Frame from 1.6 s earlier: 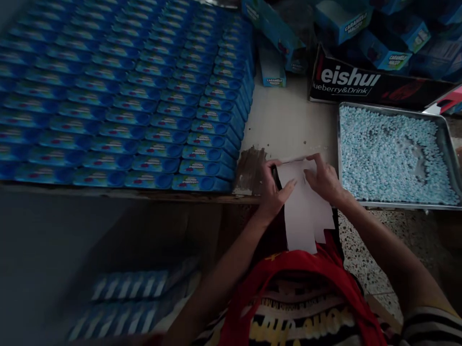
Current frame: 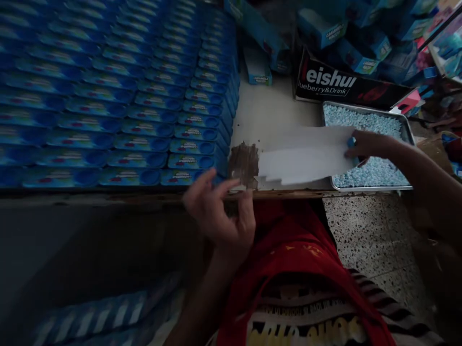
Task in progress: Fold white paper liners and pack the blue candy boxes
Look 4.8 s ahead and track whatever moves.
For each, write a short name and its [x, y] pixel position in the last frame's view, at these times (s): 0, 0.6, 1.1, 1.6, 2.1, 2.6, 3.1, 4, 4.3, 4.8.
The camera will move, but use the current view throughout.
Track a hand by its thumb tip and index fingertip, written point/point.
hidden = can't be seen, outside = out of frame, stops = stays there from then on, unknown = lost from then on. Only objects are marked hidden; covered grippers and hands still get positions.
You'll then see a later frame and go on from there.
blue and white cardboard candy box blank: [307, 157] [302, 165] [301, 201] [298, 202] [297, 203] [296, 206] [287, 178] [276, 165] [274, 164] [282, 165]
left hand: [252, 192]/[240, 182] [282, 150]/[281, 141] [293, 174]/[291, 170] [282, 167]/[285, 176] [284, 167]/[282, 165] [280, 173]/[276, 164] [272, 190]/[280, 193] [282, 187]/[276, 184] [278, 180]/[274, 181] [280, 181]/[282, 183]
right hand: [337, 153]/[340, 146] [306, 144]/[306, 141] [307, 176]/[301, 178] [305, 172]/[300, 169] [305, 173]/[298, 163] [284, 172]/[283, 174] unknown

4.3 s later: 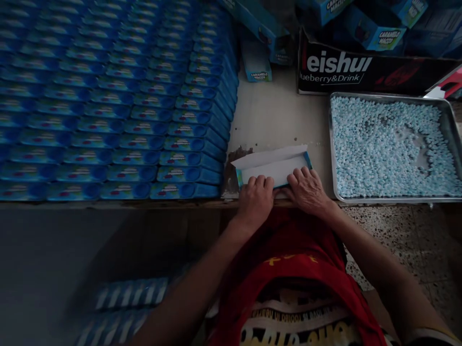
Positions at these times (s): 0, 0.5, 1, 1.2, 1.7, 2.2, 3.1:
blue and white cardboard candy box blank: [273, 169] [280, 170] [275, 176] [280, 171] [278, 175] [277, 177] outside
left hand: [276, 187]/[273, 187] [278, 188]/[281, 189] [281, 150]/[286, 154] [274, 166]/[276, 161] [275, 181]/[273, 184] [278, 192]/[275, 194] [264, 210]/[276, 209]
right hand: [285, 189]/[291, 183] [284, 190]/[294, 184] [301, 179]/[296, 182] [290, 187]/[281, 183] [290, 189]/[290, 185] [285, 190]/[291, 188] [239, 44]/[246, 42]

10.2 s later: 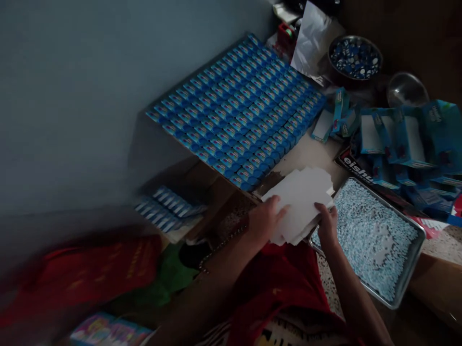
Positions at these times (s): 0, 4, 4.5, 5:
stack of flat cardboard box blanks: [300, 204] hidden [289, 210] [303, 182]

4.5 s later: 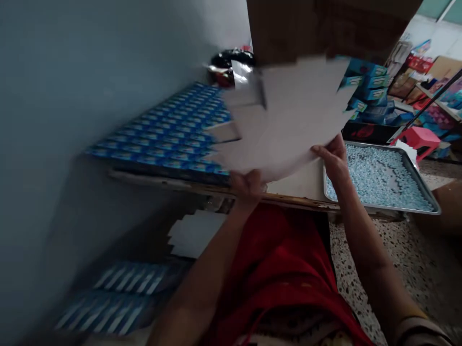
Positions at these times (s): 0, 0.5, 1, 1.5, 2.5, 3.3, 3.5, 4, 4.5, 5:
stack of flat cardboard box blanks: [285, 117] [289, 144] [286, 177] [285, 180] [279, 155] stops
blue and white cardboard candy box blank: hidden hidden hidden hidden [292, 183] [294, 187] [295, 186] [297, 194] [283, 186] [297, 167]
right hand: [308, 147]/[315, 128] [305, 147]/[312, 143] [302, 163]/[309, 159] [301, 157]/[300, 147] [306, 159]/[304, 157] [306, 165]/[305, 159] [304, 162]/[302, 157] [292, 165]/[293, 165] [296, 168]/[296, 164] [310, 173]/[318, 174]

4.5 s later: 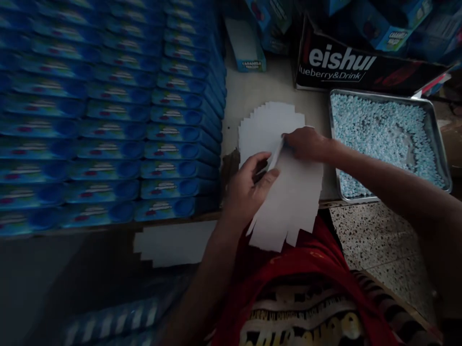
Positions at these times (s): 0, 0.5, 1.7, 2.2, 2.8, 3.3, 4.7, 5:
blue and white cardboard candy box blank: [287, 194] [308, 162] [301, 213] [301, 214] [303, 217] [285, 182] [292, 165] [297, 179]
left hand: [281, 169]/[272, 153] [269, 172]/[252, 165] [286, 179]/[269, 164] [283, 174]/[279, 166] [254, 190]/[255, 181] [292, 191]/[288, 192] [282, 181]/[290, 185] [282, 171]/[286, 179]
right hand: [297, 150]/[296, 142] [331, 176]/[340, 172] [309, 178]/[297, 171] [305, 174]/[298, 164] [281, 180]/[281, 181] [252, 163]/[235, 151] [307, 188]/[302, 178] [332, 169]/[320, 172]

